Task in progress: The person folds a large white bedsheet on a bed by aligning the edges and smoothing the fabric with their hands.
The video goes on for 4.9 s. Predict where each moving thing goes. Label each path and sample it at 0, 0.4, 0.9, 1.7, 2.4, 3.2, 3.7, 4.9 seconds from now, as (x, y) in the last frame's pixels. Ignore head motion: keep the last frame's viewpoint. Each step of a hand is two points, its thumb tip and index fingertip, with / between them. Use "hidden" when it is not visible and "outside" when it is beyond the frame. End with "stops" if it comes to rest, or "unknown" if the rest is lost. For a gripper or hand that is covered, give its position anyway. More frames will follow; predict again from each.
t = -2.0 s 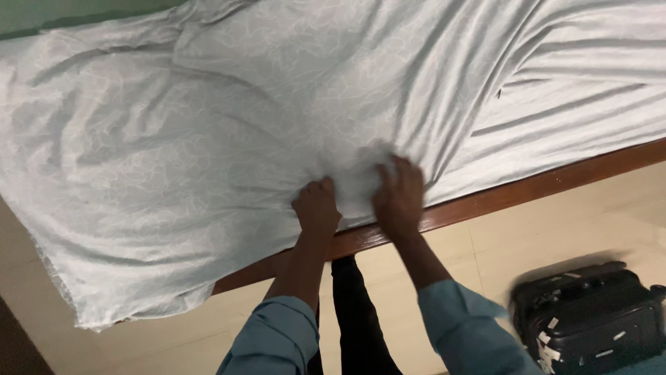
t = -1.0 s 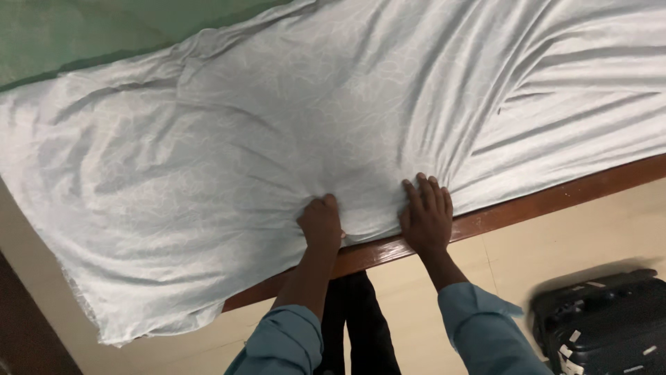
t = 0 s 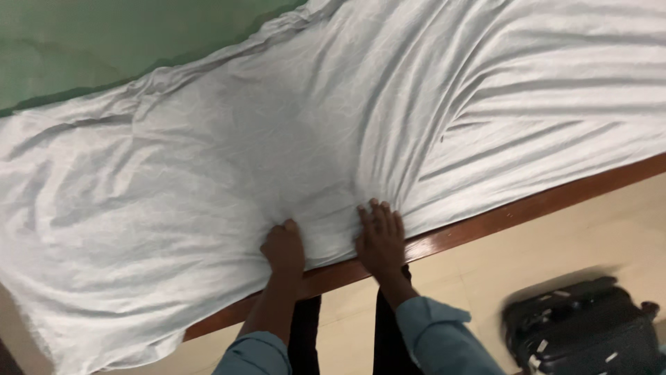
large white patterned bedsheet: (328, 130) (338, 135) (343, 136) (353, 131) (346, 129) (351, 131) (351, 132) (358, 132)
left hand: (294, 237)/(287, 228) (287, 239)/(280, 230) (324, 233)/(322, 219) (361, 205)/(356, 180) (359, 209)/(350, 179) (357, 210)/(347, 181) (356, 208)/(347, 179) (389, 204)/(388, 196)
right hand: (361, 236)/(362, 206) (370, 234)/(361, 211) (377, 235)/(364, 215) (420, 193)/(413, 179) (444, 107)/(452, 103) (485, 107)/(492, 102) (461, 137)/(456, 118) (461, 151)/(465, 136)

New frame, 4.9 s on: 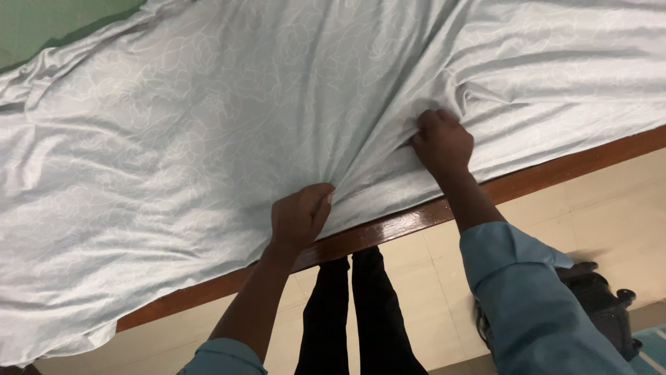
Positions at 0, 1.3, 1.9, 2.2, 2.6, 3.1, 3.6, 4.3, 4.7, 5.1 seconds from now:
left hand: (327, 195)/(327, 187) (354, 219)/(353, 196) (353, 221)/(358, 202) (354, 224)/(359, 205) (365, 227)/(362, 211) (371, 226)/(367, 221) (341, 231)/(342, 223) (318, 204)/(318, 188) (299, 218)/(290, 209) (340, 208)/(339, 196)
right hand: (416, 136)/(420, 120) (466, 144)/(458, 129) (507, 117)/(531, 89) (587, 125)/(582, 111) (531, 132)/(561, 125) (455, 170)/(465, 157) (396, 206)/(389, 196) (345, 187)/(333, 170) (466, 132)/(479, 109) (367, 180)/(363, 151)

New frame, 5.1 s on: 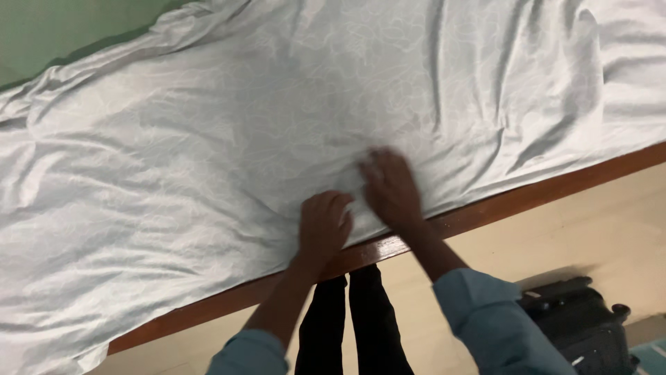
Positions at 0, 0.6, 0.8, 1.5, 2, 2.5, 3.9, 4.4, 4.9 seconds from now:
large white patterned bedsheet: (302, 125) (340, 107) (355, 108) (408, 105) (419, 111) (439, 120) (448, 119) (464, 96) (479, 85)
left hand: (346, 214)/(345, 202) (406, 190)/(408, 172) (478, 160)/(476, 131) (574, 147)/(575, 113) (605, 150)/(597, 116) (645, 159)/(661, 121) outside outside outside
right hand: (373, 185)/(370, 156) (456, 157)/(463, 129) (482, 141)/(486, 112) (586, 122)/(583, 99) (662, 101)/outside outside outside outside outside

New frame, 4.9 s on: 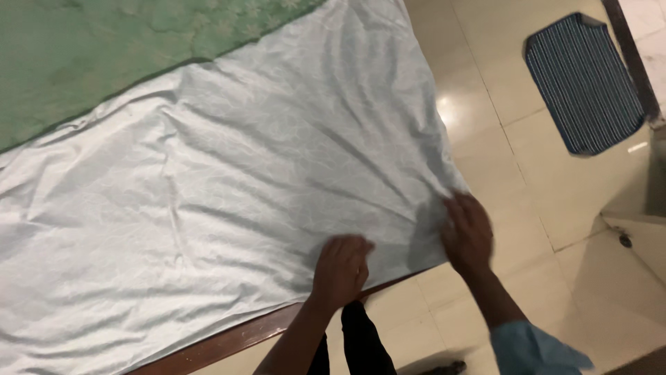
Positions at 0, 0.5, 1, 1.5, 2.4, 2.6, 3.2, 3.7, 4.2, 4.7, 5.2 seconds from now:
large white patterned bedsheet: (187, 198) (190, 195) (196, 185) (138, 187) outside stops
left hand: (364, 263)/(371, 246) (344, 240)/(339, 212) (274, 256)/(259, 232) (174, 299)/(150, 283) outside outside outside outside unknown
right hand: (446, 230)/(441, 203) (467, 184)/(478, 175) (317, 236)/(304, 218) (221, 259)/(203, 239) outside outside outside outside outside unknown

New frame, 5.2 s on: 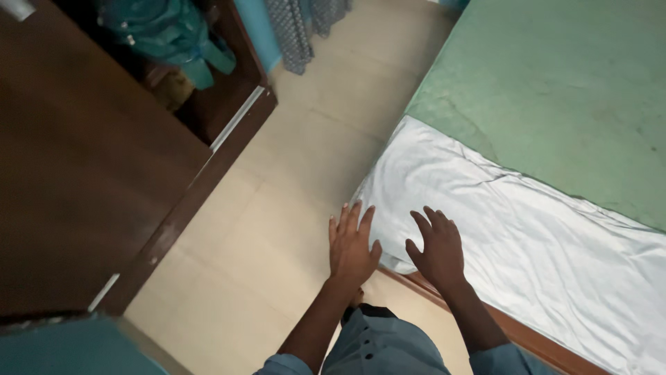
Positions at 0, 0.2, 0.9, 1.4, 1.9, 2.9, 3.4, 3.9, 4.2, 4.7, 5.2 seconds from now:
large white patterned bedsheet: (541, 260) (541, 260) (541, 260) (541, 260) (541, 260) (541, 260) (541, 260) (541, 260) (450, 256) (459, 252) (460, 247)
left hand: (375, 242)/(369, 207) (351, 216)/(348, 183) (332, 189)/(347, 160) (335, 170)/(357, 148) (341, 122)/(366, 105) (378, 120)/(406, 116) (401, 157)/(427, 155) (425, 192)/(447, 193) (423, 194)/(443, 196) (452, 143)/(466, 138) (443, 132)/(457, 132)
right hand: (407, 242)/(413, 211) (392, 222)/(402, 194) (360, 216)/(385, 199) (351, 208)/(378, 202) (341, 167)/(366, 169) (364, 134)/(382, 143) (394, 165)/(412, 173) (426, 196)/(441, 204) (423, 198)/(438, 204) (425, 191)/(437, 196) (430, 160)/(444, 166)

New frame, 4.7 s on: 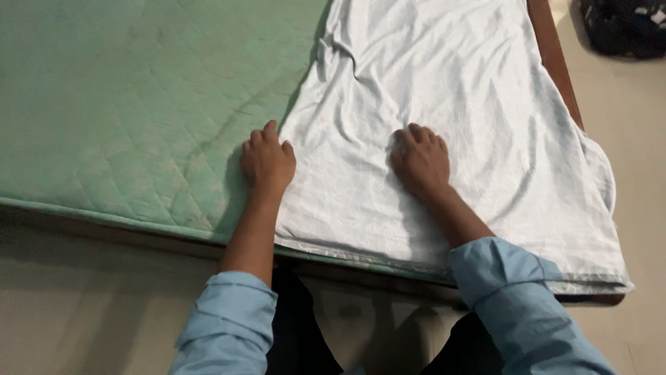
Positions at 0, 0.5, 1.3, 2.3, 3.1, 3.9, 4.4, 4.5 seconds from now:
large white patterned bedsheet: (432, 104) (425, 98) (455, 40) (470, 73) (469, 84) (458, 73) (461, 69) (457, 67)
left hand: (288, 144)/(274, 125) (270, 165)/(262, 145) (398, 157)/(382, 127) (408, 245)/(419, 203) (402, 229)/(408, 225) (357, 165)/(330, 133) (434, 154)/(419, 121) (417, 148)/(399, 116)
right hand: (393, 153)/(395, 133) (339, 163)/(342, 138) (431, 141)/(436, 117) (410, 239)/(418, 185) (431, 240)/(426, 228) (527, 167)/(557, 144) (468, 144)/(473, 121) (497, 140)/(506, 118)

